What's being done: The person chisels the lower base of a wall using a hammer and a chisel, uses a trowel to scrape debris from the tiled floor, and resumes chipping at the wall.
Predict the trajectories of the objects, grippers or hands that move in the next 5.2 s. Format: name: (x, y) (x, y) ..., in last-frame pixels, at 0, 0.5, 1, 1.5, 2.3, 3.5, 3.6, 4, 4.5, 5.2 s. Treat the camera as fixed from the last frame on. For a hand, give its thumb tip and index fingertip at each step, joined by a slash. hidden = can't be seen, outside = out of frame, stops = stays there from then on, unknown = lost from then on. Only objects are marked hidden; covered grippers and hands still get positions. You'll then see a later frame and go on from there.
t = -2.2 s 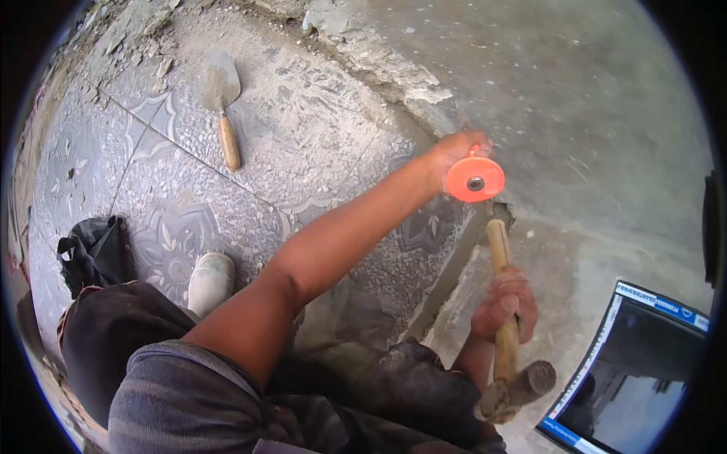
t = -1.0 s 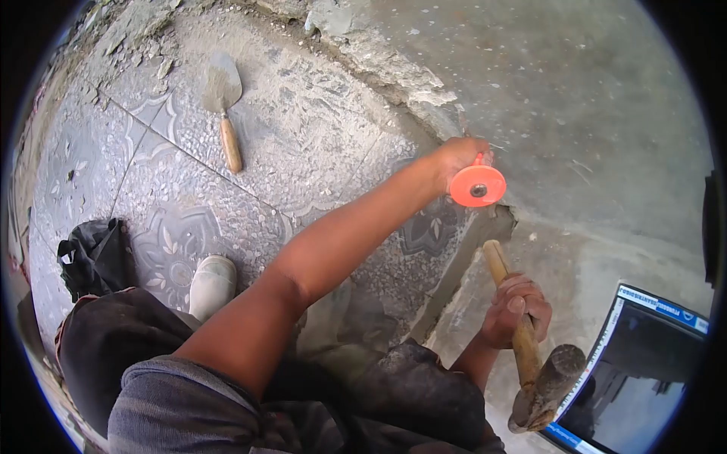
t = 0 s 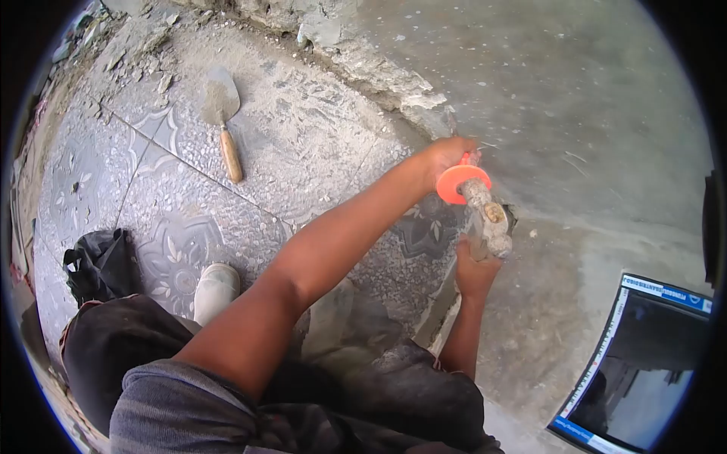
chisel with orange hand guard: (463, 180) (480, 178) (482, 178) (484, 176) (487, 179) (495, 177) (499, 176) (500, 174) (502, 173) (512, 168)
wooden-handled hammer: (486, 229) (517, 277) (562, 334) (550, 341) (546, 333) (570, 302) (572, 327) (577, 326) (575, 332) (494, 241)
left hand: (480, 150)/(482, 152) (484, 153)/(483, 155) (487, 148)/(483, 149) (485, 143)/(484, 146) (488, 145)/(489, 144) (495, 141)/(496, 142) (494, 140)/(495, 142) (495, 143)/(495, 144) (495, 139)/(492, 141) (504, 139)/(506, 142)
right hand: (477, 245)/(484, 242) (486, 265)/(490, 277) (547, 290)/(546, 304) (563, 309)/(550, 319) (548, 300)/(543, 312) (566, 276)/(561, 286) (592, 307)/(584, 313) (590, 303)/(579, 316) (594, 317)/(584, 327) (475, 238)/(481, 246)

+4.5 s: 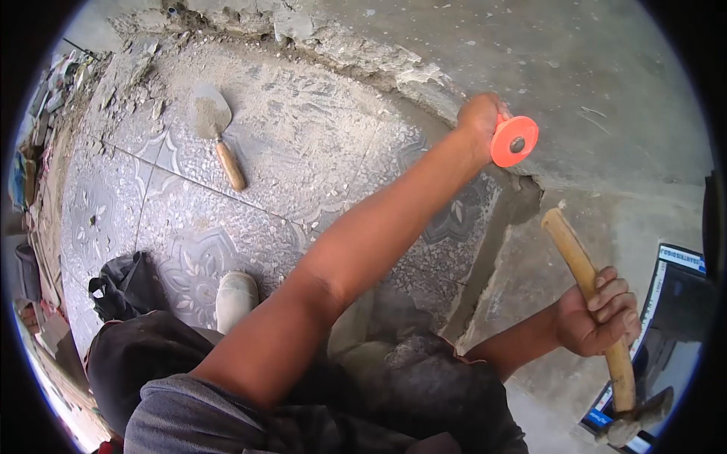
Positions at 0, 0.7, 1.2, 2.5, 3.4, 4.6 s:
chisel with orange hand guard: (513, 140) (524, 132) (492, 153) (486, 127) stops
wooden-handled hammer: (608, 329) (515, 218) (526, 244) (548, 281) (540, 274) (591, 286)
left hand: (499, 102)/(495, 104) (509, 101)/(512, 104) (484, 120)/(480, 126) (473, 95)/(468, 100) (473, 97)/(467, 100) (477, 98)/(479, 102)
right hand: (631, 310)/(618, 322) (493, 218)/(500, 225) (505, 227)/(511, 238) (528, 224)/(548, 211) (523, 228)/(530, 222) (567, 255)/(574, 244)

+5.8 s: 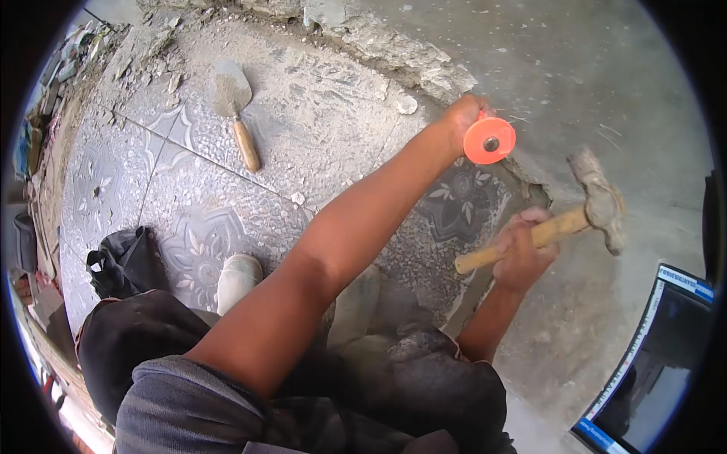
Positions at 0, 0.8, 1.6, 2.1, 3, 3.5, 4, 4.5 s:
chisel with orange hand guard: (488, 138) (493, 130) (501, 152) (499, 143) (474, 143) (473, 134) (476, 131) (486, 133)
wooden-handled hammer: (551, 230) (509, 204) (573, 280) (568, 278) (553, 260) (555, 255) (549, 231) (543, 274)
left hand: (489, 111)/(485, 110) (495, 106)/(494, 107) (505, 114)/(506, 112) (499, 104)/(495, 104) (481, 113)/(473, 111) (476, 108)/(468, 108) (476, 103)/(469, 103) (480, 105)/(480, 104)
right hand: (516, 225)/(522, 221) (487, 207)/(487, 205) (555, 250)/(565, 247) (559, 246)/(567, 243) (523, 225)/(529, 221) (522, 225)/(532, 217) (518, 211)/(523, 206) (514, 223)/(515, 217)

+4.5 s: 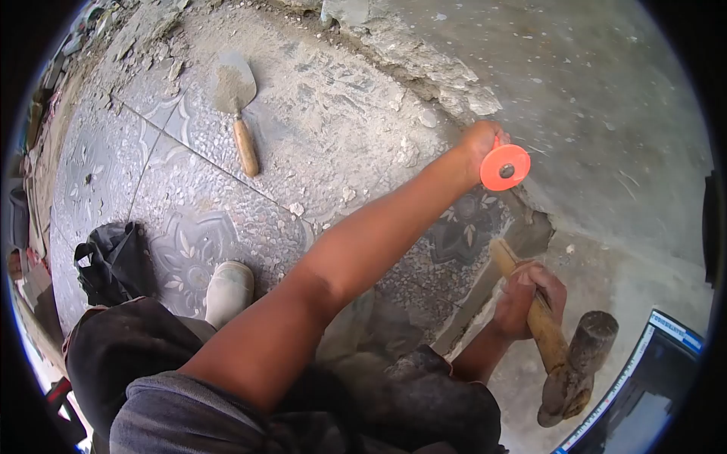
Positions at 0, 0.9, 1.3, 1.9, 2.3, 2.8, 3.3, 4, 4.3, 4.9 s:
chisel with orange hand guard: (504, 166) (502, 161) (497, 163) (500, 158) (502, 157) (469, 141) (420, 210) (154, 162) (146, 214) (152, 180)
wooden-handled hammer: (545, 335) (553, 309) (538, 318) (513, 245) (508, 233) (517, 248) (439, 217) (167, 169) (152, 205) (171, 177)
wooden-handled trowel: (237, 111) (237, 111) (237, 111) (237, 111) (237, 111) (237, 111) (237, 111) (237, 111) (232, 109) (430, 219)
left hand: (503, 134)/(503, 133) (501, 133)/(504, 132) (495, 135)/(498, 134) (497, 132)/(499, 131) (503, 134)/(500, 133) (465, 116)/(465, 120) (449, 208)/(435, 202) (168, 138)/(169, 139) (140, 185)/(141, 184) (156, 151)/(155, 147)
right hand: (526, 278)/(528, 275) (544, 265)/(540, 268) (525, 265)/(520, 266) (490, 243)/(488, 242) (480, 234)/(483, 228) (487, 241)/(493, 236) (434, 241)/(448, 223) (313, 169)/(325, 156) (219, 147)/(242, 133) (403, 220)/(418, 214)

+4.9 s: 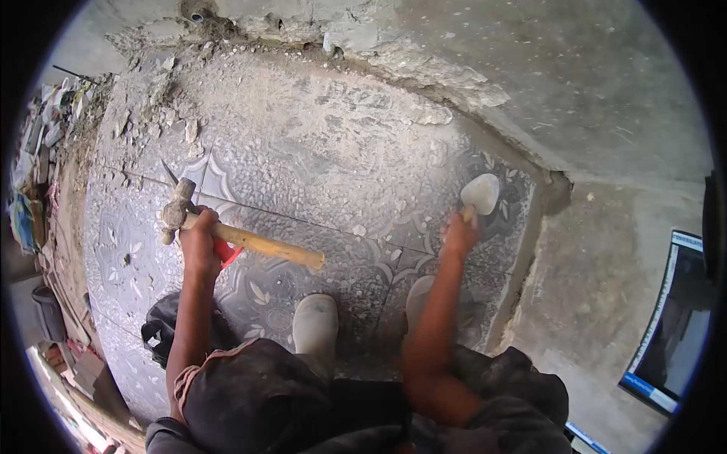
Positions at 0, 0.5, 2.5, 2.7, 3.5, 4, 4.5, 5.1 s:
chisel with orange hand guard: (217, 244) (212, 268) hidden (227, 272) (184, 266) (195, 272) (201, 266) (209, 274)
wooden-handled hammer: (236, 236) (228, 261) hidden (236, 262) (203, 256) (216, 263) (215, 254) (231, 266)
wooden-handled trowel: (474, 207) (361, 114) hidden (342, 179) (331, 180) (388, 168) (331, 128) (217, 148)
left hand: (213, 215)/(210, 212) (206, 240)/(204, 239) unknown
right hand: (453, 214)/(462, 206) (358, 149)/(371, 126) unknown

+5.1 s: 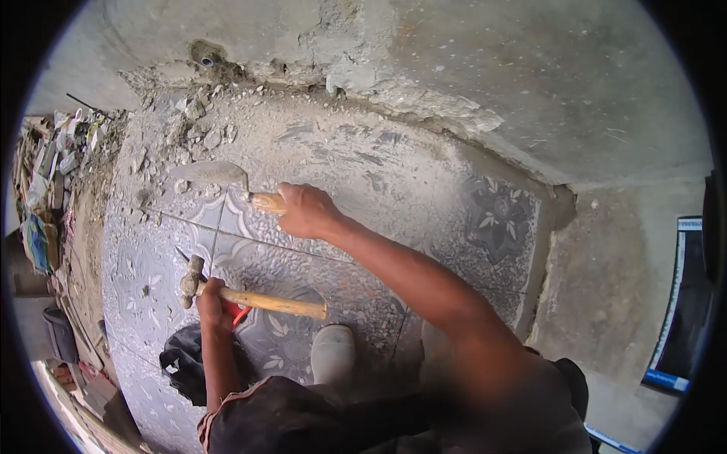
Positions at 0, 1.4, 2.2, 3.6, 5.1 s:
chisel with orange hand guard: (228, 305) (256, 302) (256, 310) (433, 167) (404, 147)
wooden-handled hammer: (250, 299) (278, 293) (279, 301) (522, 201) (478, 221)
wooden-handled trowel: (235, 187) (401, 153) (330, 173) (419, 194) (419, 194)
left hand: (221, 280)/(221, 284) (249, 271)/(252, 275) (250, 279)/(252, 283) (425, 133)/(429, 144) (398, 119)/(398, 125)
right hand: (292, 214)/(291, 201) (373, 166)/(379, 167) (358, 206)/(355, 206) (513, 203)/(514, 198) (484, 211)/(484, 202)

